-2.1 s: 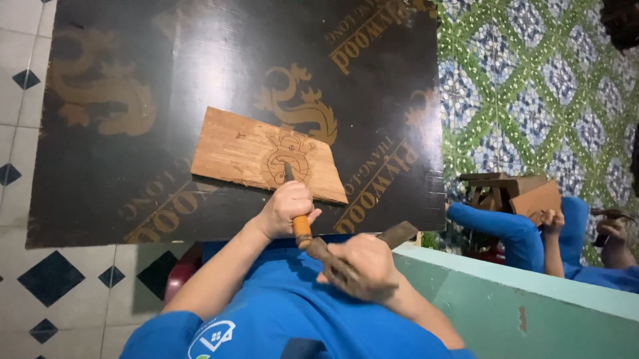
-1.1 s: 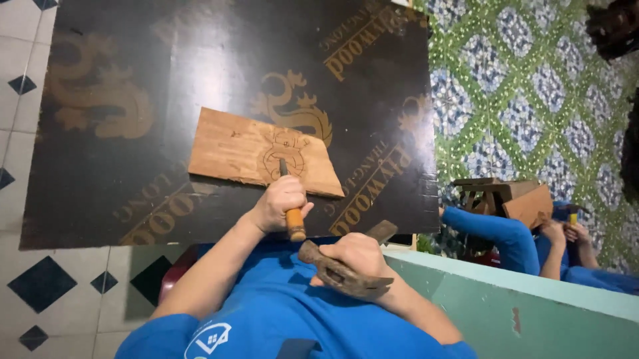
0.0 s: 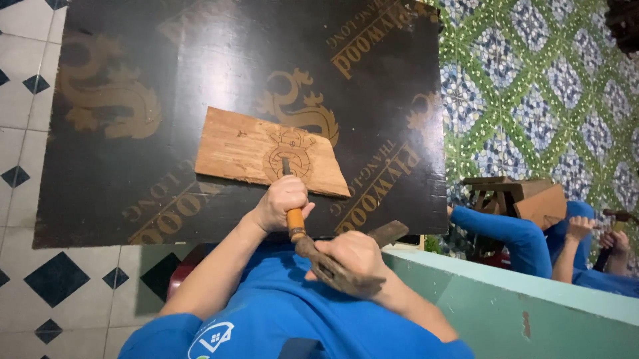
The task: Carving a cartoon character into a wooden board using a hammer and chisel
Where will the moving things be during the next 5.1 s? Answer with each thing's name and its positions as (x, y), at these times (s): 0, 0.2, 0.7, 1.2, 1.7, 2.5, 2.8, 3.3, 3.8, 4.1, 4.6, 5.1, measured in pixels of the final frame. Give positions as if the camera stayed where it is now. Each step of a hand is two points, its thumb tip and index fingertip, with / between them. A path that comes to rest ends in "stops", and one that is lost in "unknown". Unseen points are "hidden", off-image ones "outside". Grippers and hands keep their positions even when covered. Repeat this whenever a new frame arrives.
chisel with orange wooden handle: (293, 201) (292, 201) (286, 202) (285, 202) (288, 200) (201, 124) (204, 142) (298, 201) (305, 200) (306, 199) (309, 196) (311, 196)
rusty claw hammer: (347, 263) (346, 264) (350, 260) (346, 262) (343, 258) (359, 249) (355, 236) (374, 229) (378, 238) (380, 240) (381, 255) (372, 262)
left hand: (311, 206)/(299, 210) (311, 206)/(298, 210) (310, 203)/(293, 212) (311, 200)/(295, 210) (312, 197)/(294, 206) (223, 133)/(226, 102) (231, 146)/(224, 127) (323, 215)/(320, 205) (332, 216)/(315, 207) (333, 216)/(316, 207) (336, 209)/(317, 203) (335, 207)/(318, 203)
right hand: (303, 272)/(315, 248) (305, 275)/(314, 249) (313, 267)/(321, 238) (308, 270)/(319, 239) (303, 261)/(308, 240) (320, 245)/(325, 223) (320, 235)/(322, 215) (347, 229)/(360, 202) (355, 238)/(365, 208) (356, 241)/(367, 211) (352, 267)/(366, 227) (340, 266)/(356, 238)

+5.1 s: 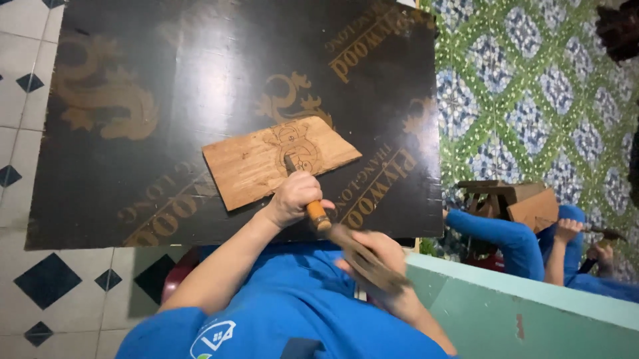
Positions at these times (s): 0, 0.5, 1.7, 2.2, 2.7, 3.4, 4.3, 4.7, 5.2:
chisel with orange wooden handle: (309, 195) (309, 201) (309, 192) (301, 195) (301, 195) (301, 191) (295, 192) (296, 189) (305, 180)
rusty claw hammer: (369, 261) (379, 253) (362, 252) (372, 245) (369, 246) (357, 255) (367, 239) (364, 238) (361, 236)
left hand: (333, 207)/(316, 203) (333, 214)/(316, 209) (336, 195)/(319, 198) (333, 202)/(312, 203) (331, 205)/(310, 204) (330, 194)/(311, 200) (323, 196)/(302, 200) (321, 191)/(302, 196) (333, 179)/(312, 187)
right hand: (338, 265)/(354, 237) (349, 261)/(367, 231) (329, 252)/(345, 220) (338, 249)/(355, 219) (341, 248)/(354, 222) (325, 249)/(335, 229) (337, 239)/(347, 215) (333, 240)/(343, 215) (324, 237)/(338, 205)

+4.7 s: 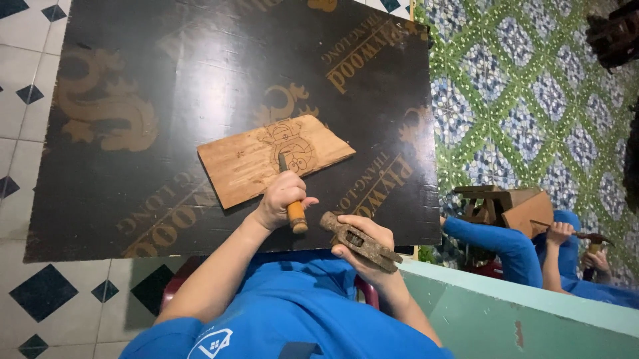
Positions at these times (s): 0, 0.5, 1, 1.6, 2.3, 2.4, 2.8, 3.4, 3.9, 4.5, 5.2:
chisel with orange wooden handle: (293, 195) (302, 187) (302, 194) (280, 227) (296, 219) (296, 219) (297, 218) (290, 224) stops
rusty claw hammer: (361, 242) (358, 240) (354, 252) (369, 252) (355, 270) (362, 273) (353, 270) (367, 254) (363, 262) (347, 273) (341, 270)
left hand: (318, 197)/(299, 203) (330, 185)/(309, 194) (326, 185)/(311, 195) (310, 225)/(293, 233) (325, 221)/(309, 226) (323, 218)/(308, 224) (321, 215)/(307, 221) (319, 222)/(299, 232) (314, 219)/(297, 229) (312, 220)/(297, 227) (310, 216)/(298, 225)
right hand: (331, 245)/(340, 220) (322, 242)/(335, 210) (325, 246)/(328, 215) (338, 257)/(345, 227) (316, 287)/(328, 250) (321, 293)/(335, 251) (318, 285)/(329, 250) (340, 263)/(345, 232) (331, 278)/(335, 239) (310, 299)/(317, 256) (301, 291)/(308, 254)

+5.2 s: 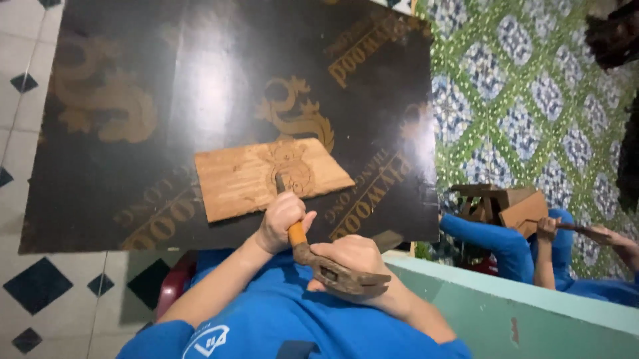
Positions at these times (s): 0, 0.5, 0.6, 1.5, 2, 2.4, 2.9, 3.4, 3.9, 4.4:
chisel with orange wooden handle: (292, 216) (294, 218) (295, 219) (304, 214) (300, 219) (303, 215) (306, 213) (306, 207) (306, 214) (309, 216)
rusty claw hammer: (345, 268) (376, 250) (376, 249) (363, 271) (387, 262) (385, 259) (382, 272) (373, 277) (388, 259) (389, 258)
left hand: (313, 213)/(301, 222) (324, 217)/(305, 225) (325, 217)/(306, 225) (329, 209)/(313, 218) (331, 228)/(314, 227) (332, 221)/(316, 221) (334, 218)/(318, 218) (331, 204)/(317, 213) (333, 219)/(317, 222) (337, 223)/(319, 225)
right hand: (305, 288)/(312, 251) (352, 255)/(356, 227) (350, 256)/(354, 227) (323, 280)/(336, 246) (359, 272)/(369, 235) (356, 270)/(367, 233) (346, 285)/(358, 244) (337, 285)/(353, 247) (359, 266)/(371, 233) (363, 265)/(372, 233)

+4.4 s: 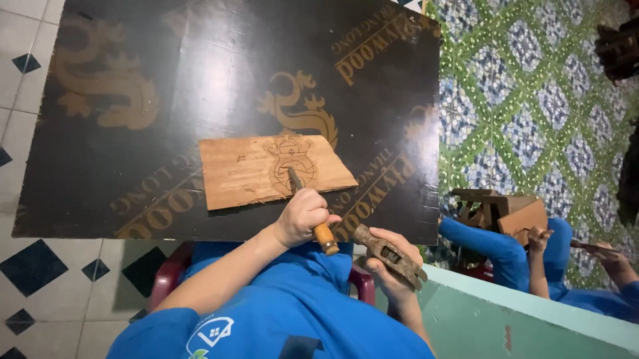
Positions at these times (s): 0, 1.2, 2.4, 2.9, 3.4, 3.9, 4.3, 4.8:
chisel with orange wooden handle: (312, 211) (309, 211) (316, 203) (314, 202) (306, 204) (226, 230) (213, 222) (199, 194)
rusty claw hammer: (390, 257) (368, 259) (383, 264) (377, 261) (393, 245) (372, 210) (367, 209) (362, 229)
left hand: (340, 220)/(322, 221) (336, 217)/(317, 223) (343, 208)/(329, 209) (343, 204)/(326, 210) (338, 202)/(320, 209) (248, 239)/(240, 233) (240, 225)/(228, 212) (227, 195)/(207, 183)
right hand: (365, 263)/(375, 231) (333, 262)/(345, 232) (351, 277)/(360, 239) (343, 265)/(362, 235) (364, 250)/(372, 223) (368, 176)/(361, 171) (353, 169)/(348, 181) (338, 214)/(337, 203)

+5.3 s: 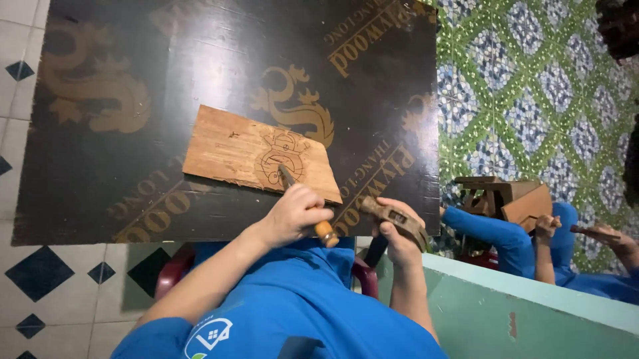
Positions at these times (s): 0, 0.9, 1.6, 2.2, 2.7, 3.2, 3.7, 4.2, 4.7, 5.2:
chisel with orange wooden handle: (307, 206) (308, 204) (307, 204) (260, 220) (281, 224) (284, 225) (290, 219) (293, 215) (284, 215) (279, 220)
rusty claw hammer: (392, 225) (374, 271) (382, 262) (356, 228) (350, 237) (356, 236) (371, 274) (367, 289) (369, 247) (367, 221)
left hand: (328, 226)/(330, 214) (318, 221)/(322, 211) (313, 223)/(320, 211) (288, 233)/(275, 228) (304, 235)/(289, 237) (307, 236)/(294, 237) (311, 227)/(302, 228) (313, 219)/(301, 221) (306, 219)/(296, 224) (304, 224)/(291, 232)
right hand: (380, 224)/(380, 200) (337, 293)/(343, 249) (352, 276)/(357, 236) (332, 210)/(332, 230) (323, 236)/(325, 221) (332, 234)/(333, 217) (343, 302)/(343, 248) (324, 320)/(333, 271) (330, 267)/(330, 226) (339, 213)/(342, 195)

